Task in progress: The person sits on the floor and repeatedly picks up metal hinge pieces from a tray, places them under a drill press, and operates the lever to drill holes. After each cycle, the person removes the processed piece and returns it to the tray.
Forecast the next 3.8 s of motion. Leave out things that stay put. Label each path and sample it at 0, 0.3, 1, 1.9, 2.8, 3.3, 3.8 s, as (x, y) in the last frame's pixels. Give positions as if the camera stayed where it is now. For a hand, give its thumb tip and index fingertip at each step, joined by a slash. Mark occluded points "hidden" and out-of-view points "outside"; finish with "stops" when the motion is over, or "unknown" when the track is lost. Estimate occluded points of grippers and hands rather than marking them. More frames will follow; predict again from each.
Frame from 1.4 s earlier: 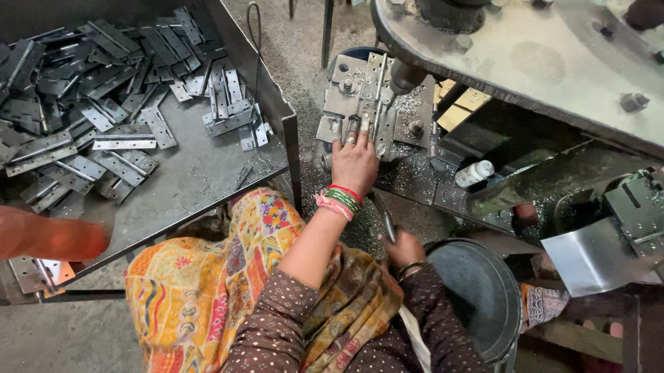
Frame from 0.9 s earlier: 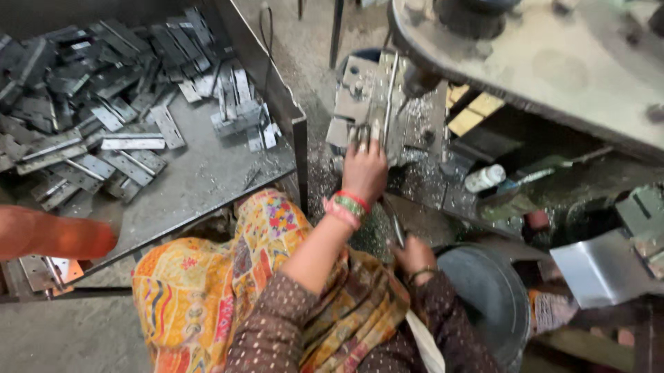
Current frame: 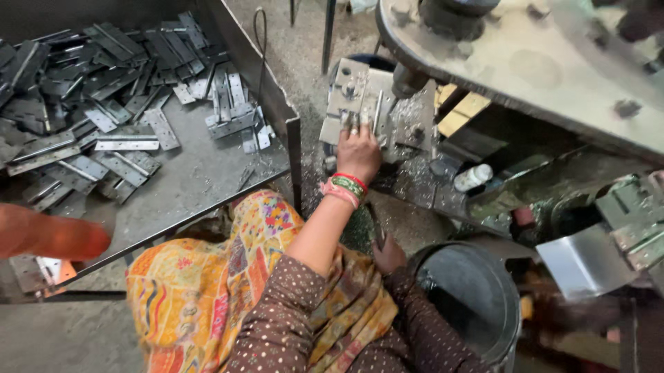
drill press lever handle: (378, 232) (391, 228) (390, 230) (390, 227) (389, 223) (383, 231) (378, 230)
steel hinge with holes: (377, 112) (378, 108) (381, 92) (381, 166) (375, 145) (376, 129) (379, 126)
left hand: (371, 143)/(369, 138) (372, 143)/(371, 140) (371, 124)/(372, 122) (374, 185)/(377, 171) (372, 167)/(368, 142) (374, 151)/(371, 142) (372, 148)/(371, 143)
right hand: (370, 242)/(383, 235) (380, 240)/(393, 239) (380, 242)/(393, 244) (379, 239)/(396, 243) (380, 238)/(396, 244) (375, 244)/(382, 240) (373, 241)/(384, 232)

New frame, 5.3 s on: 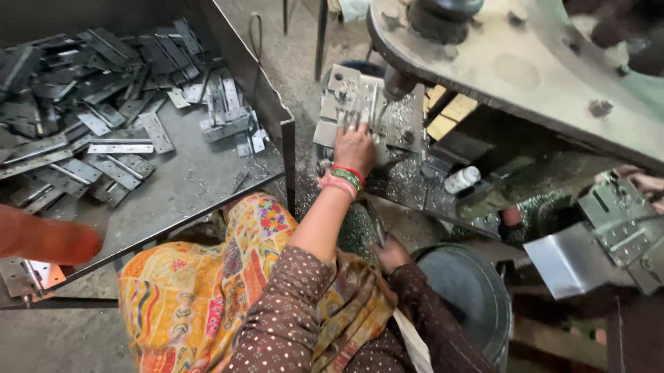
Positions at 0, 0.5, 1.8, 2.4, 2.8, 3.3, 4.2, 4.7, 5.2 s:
drill press lever handle: (379, 231) (370, 232) (375, 232) (405, 228) (413, 225) (402, 218) (388, 220) (385, 226) (383, 228)
steel hinge with holes: (371, 107) (373, 105) (378, 91) (377, 86) stops
steel hinge with holes: (226, 126) (226, 126) (226, 126) (235, 117) (234, 125) (241, 149) (369, 136) (371, 127) (372, 129)
left hand: (368, 139)/(368, 134) (365, 142)/(365, 138) (365, 135)/(364, 127) (220, 129)/(215, 116) (227, 140)/(229, 137) (226, 167)/(211, 161) (370, 163)/(367, 153) (369, 151)/(367, 142) (368, 157)/(365, 153)
right hand: (372, 241)/(384, 244) (364, 241)/(377, 234) (367, 240)/(379, 237) (393, 240)/(406, 249) (400, 236)/(413, 243) (390, 232)/(409, 239) (380, 235)/(399, 234) (375, 238)/(389, 239) (374, 241)/(388, 239)

